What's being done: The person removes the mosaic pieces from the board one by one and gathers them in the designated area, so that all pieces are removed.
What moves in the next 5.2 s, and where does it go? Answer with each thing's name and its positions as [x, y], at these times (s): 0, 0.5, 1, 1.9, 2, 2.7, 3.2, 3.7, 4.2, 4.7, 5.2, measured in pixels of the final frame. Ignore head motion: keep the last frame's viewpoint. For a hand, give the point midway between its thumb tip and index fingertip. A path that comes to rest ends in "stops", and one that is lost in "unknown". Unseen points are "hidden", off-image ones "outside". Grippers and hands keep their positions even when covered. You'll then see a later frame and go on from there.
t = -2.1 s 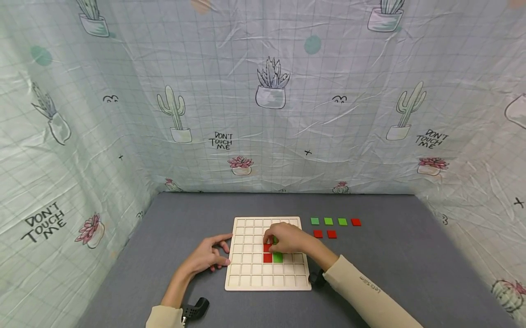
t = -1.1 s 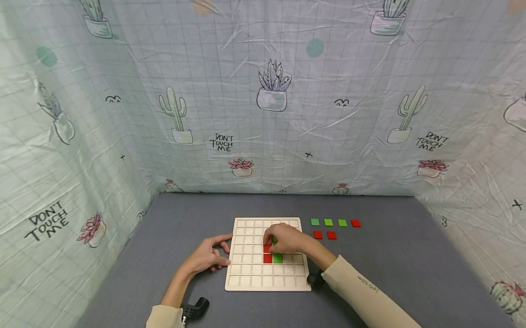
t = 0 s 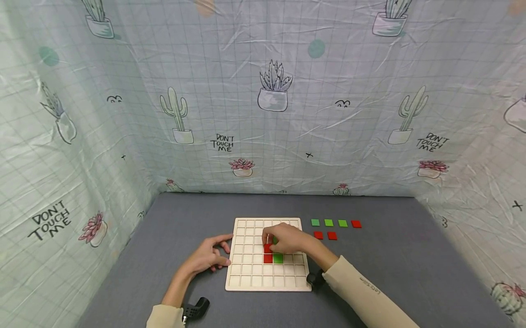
red square mosaic tile: [268, 249] [268, 249] [281, 242] [319, 235] [324, 234] [346, 235] stops
right hand: [266, 248] [267, 246] [279, 239] [319, 232] [323, 232] [346, 232] [347, 233] [345, 237] stops

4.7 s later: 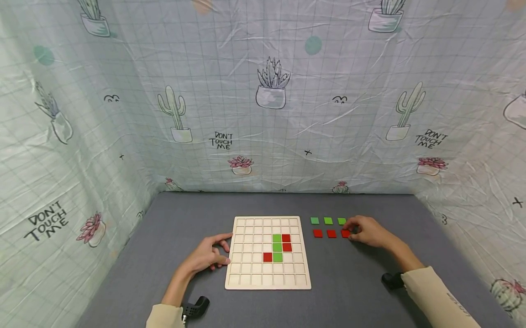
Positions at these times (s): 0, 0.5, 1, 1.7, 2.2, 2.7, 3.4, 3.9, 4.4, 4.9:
right hand: [345, 236] [345, 235] [345, 236] [322, 228] [291, 234] [268, 248] [265, 259] [265, 260] [265, 259] [265, 255]

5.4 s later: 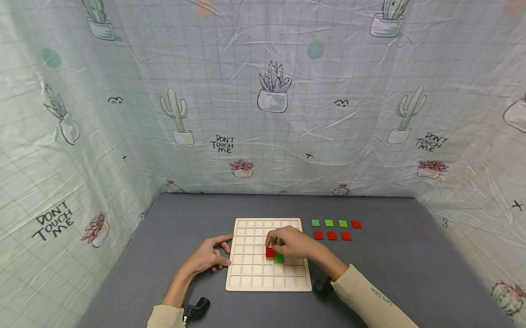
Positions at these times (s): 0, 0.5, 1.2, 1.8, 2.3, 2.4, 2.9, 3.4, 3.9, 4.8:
red square mosaic tile: [270, 252] [291, 241] [325, 236] [346, 234] [358, 235] [359, 236] [359, 236] [360, 236] [360, 236] hidden
right hand: [269, 250] [289, 238] [324, 232] [345, 231] [357, 232] [358, 233] [358, 236] [358, 238] [359, 238] [343, 232]

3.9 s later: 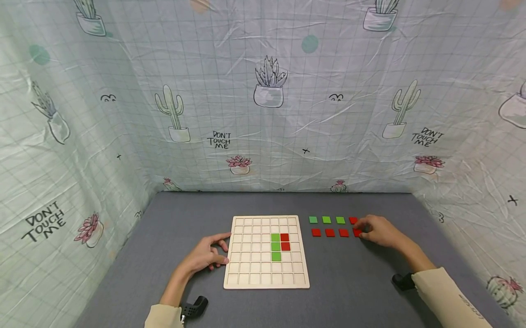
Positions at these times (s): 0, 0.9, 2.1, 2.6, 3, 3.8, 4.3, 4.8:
green square mosaic tile: [275, 237] [275, 237] [275, 237] [275, 238] [275, 238] [275, 237] [292, 236] [314, 243]
right hand: [356, 234] [341, 228] [274, 238] [273, 239] [273, 239] [274, 235] [290, 235] [313, 241]

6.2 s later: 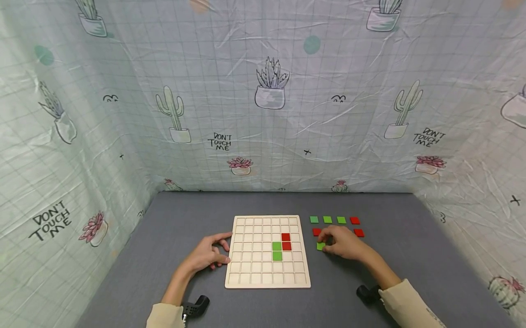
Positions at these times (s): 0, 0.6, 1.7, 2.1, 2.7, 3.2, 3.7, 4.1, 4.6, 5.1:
right hand: [319, 248] [320, 248] [316, 244] [302, 240] [282, 239] [276, 245] stops

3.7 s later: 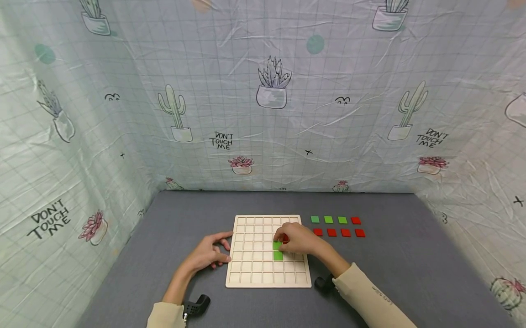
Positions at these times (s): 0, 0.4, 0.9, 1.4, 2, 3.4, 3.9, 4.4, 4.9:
green square mosaic tile: [277, 246] [278, 246] [277, 246] [277, 246] [277, 246] [324, 240] [333, 244] stops
right hand: [275, 247] [275, 247] [275, 247] [276, 245] [275, 243] [323, 237] [333, 241] [333, 244] [333, 248]

